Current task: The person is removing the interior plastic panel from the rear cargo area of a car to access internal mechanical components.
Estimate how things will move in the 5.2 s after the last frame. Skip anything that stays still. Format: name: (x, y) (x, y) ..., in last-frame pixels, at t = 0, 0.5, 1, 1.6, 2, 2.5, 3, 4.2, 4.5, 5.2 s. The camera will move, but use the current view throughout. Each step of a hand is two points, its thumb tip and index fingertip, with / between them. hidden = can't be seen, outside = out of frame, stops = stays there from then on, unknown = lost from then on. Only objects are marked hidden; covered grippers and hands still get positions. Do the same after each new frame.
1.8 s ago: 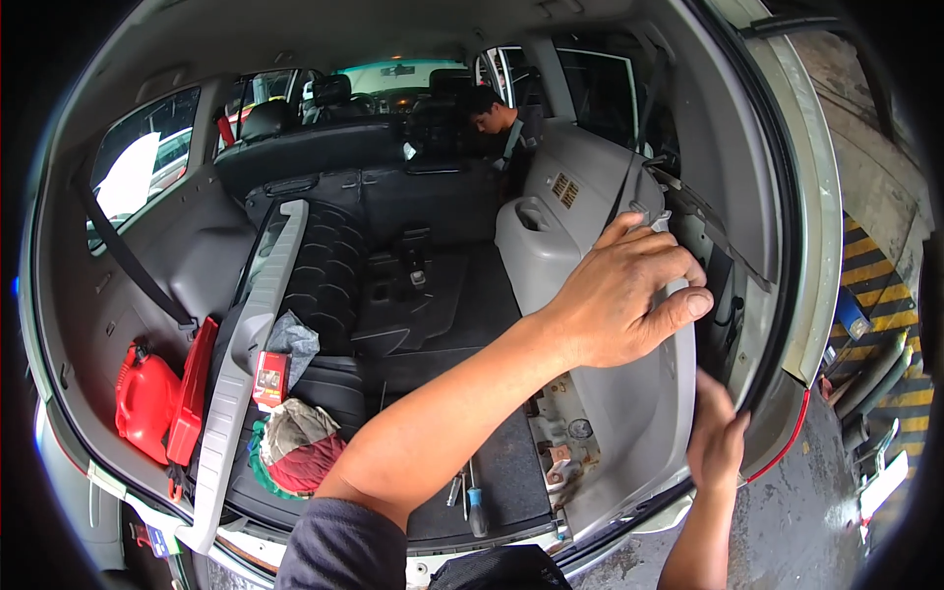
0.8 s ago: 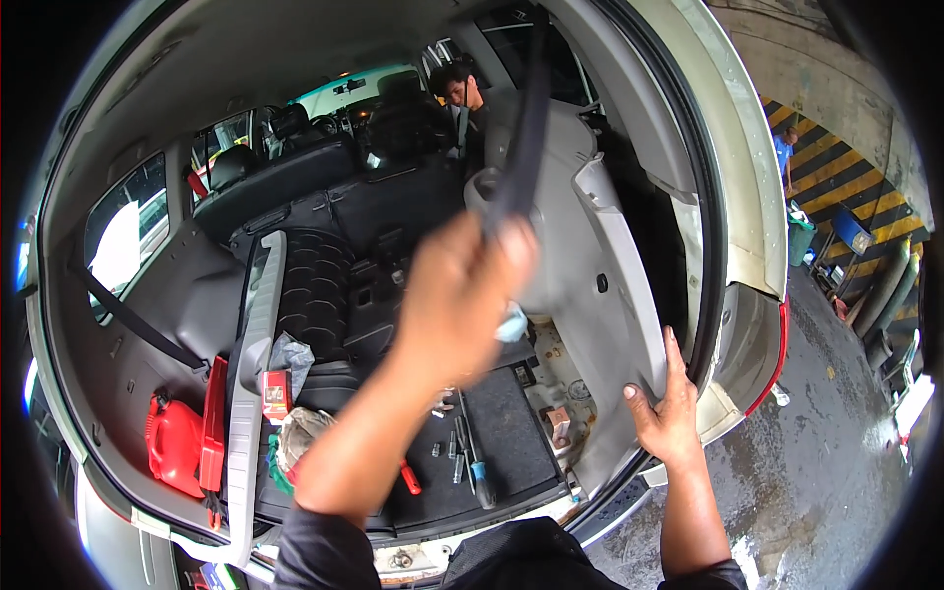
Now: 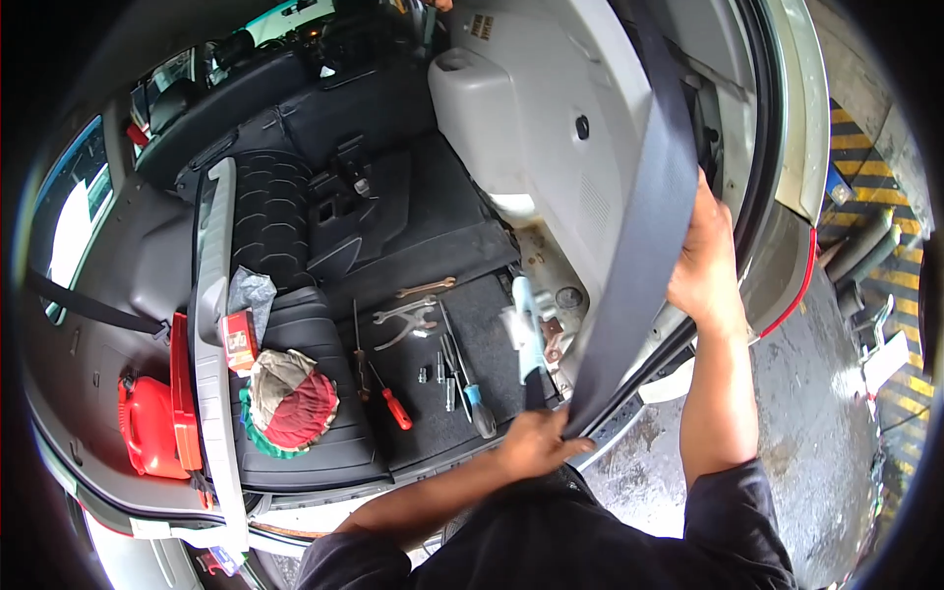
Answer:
large gray plastic trim panel: (553, 125) (561, 147) (581, 126) (612, 122) (630, 195) (643, 220) (625, 227) (514, 159) (520, 129) (516, 120)
dark seat belt with light blue end wrap: (652, 221) (613, 221) (623, 185) (654, 237) (634, 230) (618, 285) (615, 313) (521, 186) (541, 170) (566, 121)
left hand: (589, 450)/(569, 412) (594, 444)/(607, 396) (600, 428)/(597, 385) (622, 261)/(656, 222) (604, 220)/(615, 190) (647, 162)/(653, 114) (637, 171)/(642, 127) (477, 314)/(456, 292) (525, 299)/(517, 277) (556, 291)/(561, 266)
right hand: (636, 213)/(651, 160) (620, 222)/(616, 168) (642, 279)/(636, 276) (673, 272)/(650, 290) (643, 342)/(656, 343) (561, 402)/(569, 391) (574, 400)/(580, 396) (569, 402)/(566, 396) (560, 404)/(562, 400) (579, 390)/(571, 392)

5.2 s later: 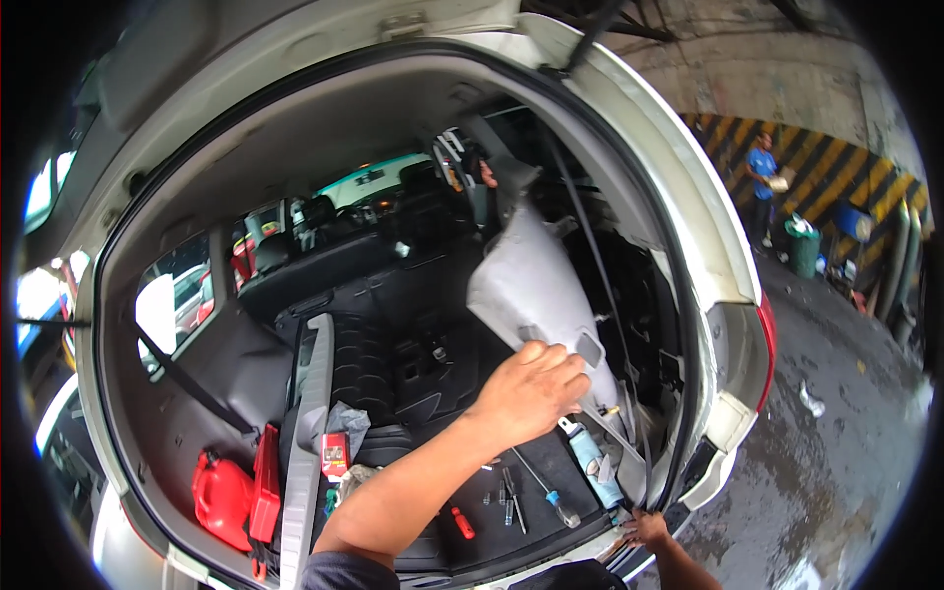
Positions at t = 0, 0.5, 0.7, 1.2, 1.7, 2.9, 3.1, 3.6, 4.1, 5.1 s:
large gray plastic trim panel: (538, 302) (563, 314) (562, 316) (558, 327) (555, 326) (551, 327) (550, 326) (567, 320) stops
dark seat belt with light blue end wrap: (602, 280) (578, 352) (574, 357) (562, 369) (559, 367) (567, 361) (572, 360) (570, 359) (564, 352) (566, 359)
left hand: (577, 410)/(575, 391) (553, 410)/(537, 392) (543, 406)/(528, 387) (530, 413)/(519, 392) (529, 411)/(517, 392) (531, 412)/(520, 394) (532, 415)/(519, 394) (546, 402)/(533, 380) stops
right hand: (635, 510)/(630, 515) (623, 509)/(617, 516) (618, 513)/(615, 521) (615, 513)/(611, 522) (615, 512)/(609, 524) (621, 513)/(614, 526) (623, 513)/(617, 525) (617, 510)/(622, 518) (619, 508)/(614, 525) (612, 513)/(618, 524)

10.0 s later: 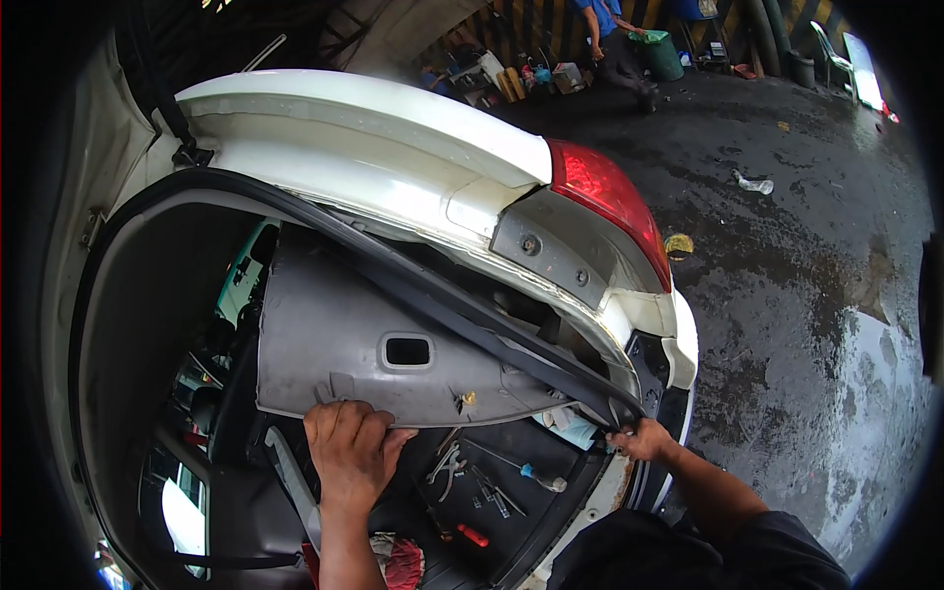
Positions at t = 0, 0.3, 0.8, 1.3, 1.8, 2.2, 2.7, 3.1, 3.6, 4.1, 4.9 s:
large gray plastic trim panel: (372, 342) (372, 340) (372, 339) (372, 339) (376, 334) (374, 340) (368, 336) (387, 328) (431, 350) (420, 367) (396, 379)
dark seat belt with light blue end wrap: (468, 329) (470, 328) (468, 323) (467, 327) (471, 329) (471, 333) (467, 323) (520, 329) (592, 372) (604, 365) (522, 307)
left hand: (414, 430)/(386, 422) (418, 429)/(386, 420) (420, 428)/(389, 421) (417, 430)/(389, 423) (423, 424)/(389, 417) (419, 430)/(390, 422) (408, 422)/(379, 412) (369, 351)/(336, 335) (385, 317)/(346, 294) (379, 333)/(345, 315) (394, 373)/(364, 360)
right hand: (611, 438)/(624, 438) (614, 439)/(623, 437) (613, 436)/(622, 441) (610, 436)/(622, 440) (610, 436)/(620, 441) (612, 438)/(623, 438) (616, 432)/(617, 427) (611, 442)/(613, 435) (608, 443)/(613, 433) (623, 426)/(638, 420) (610, 385)/(611, 389)

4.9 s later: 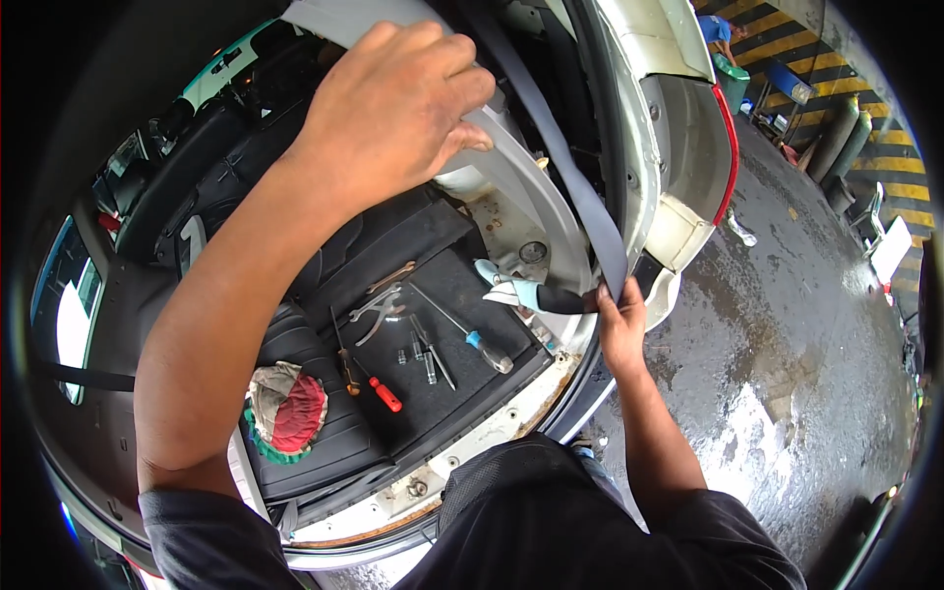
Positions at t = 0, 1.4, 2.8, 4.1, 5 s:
large gray plastic trim panel: (479, 140) (383, 115) (231, 206) (222, 212) (215, 215)
dark seat belt with light blue end wrap: (568, 170) (544, 178) (442, 36) stops
right hand: (603, 283)/(601, 288) (554, 362)/(551, 358) (482, 256)/(480, 243) (480, 278)/(482, 267) (478, 281)/(482, 262)

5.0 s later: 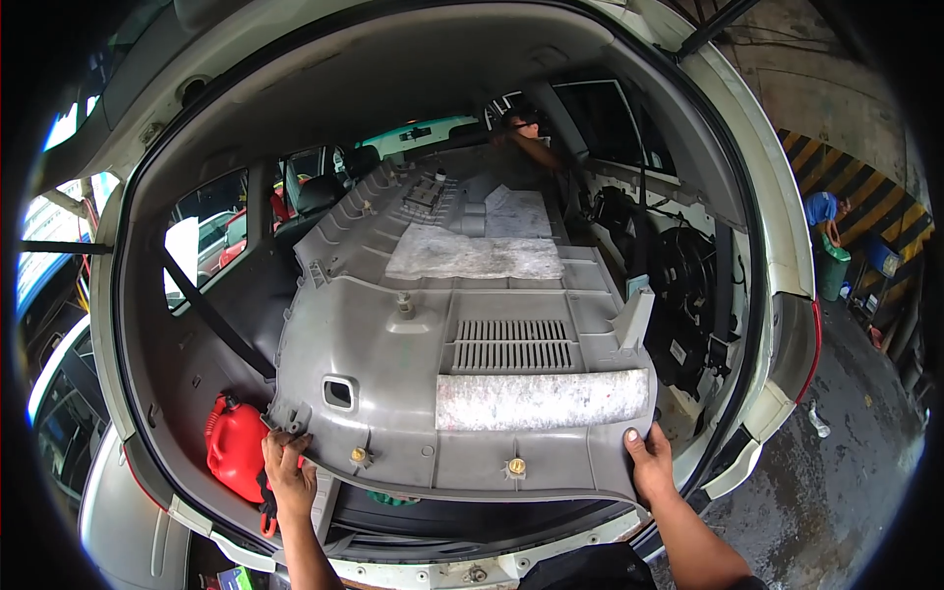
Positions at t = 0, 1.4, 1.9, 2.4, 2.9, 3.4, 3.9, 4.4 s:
large gray plastic trim panel: (457, 302) (451, 302) (428, 311) (423, 304) (437, 217) (415, 161) (418, 155) (409, 192)
left hand: (318, 453)/(305, 438) (333, 478)/(306, 462) (341, 488)/(321, 469) (360, 467)/(351, 454) (352, 315)/(340, 308) (311, 224)/(286, 227) (385, 193)/(368, 160) (374, 251)/(350, 228)
right hand: (630, 429)/(630, 417) (634, 391)/(633, 378) (591, 432)/(597, 418) (578, 406)/(579, 395) (584, 224)/(597, 204) (653, 406)/(654, 388) (674, 477)/(678, 466) (665, 477)/(669, 465)

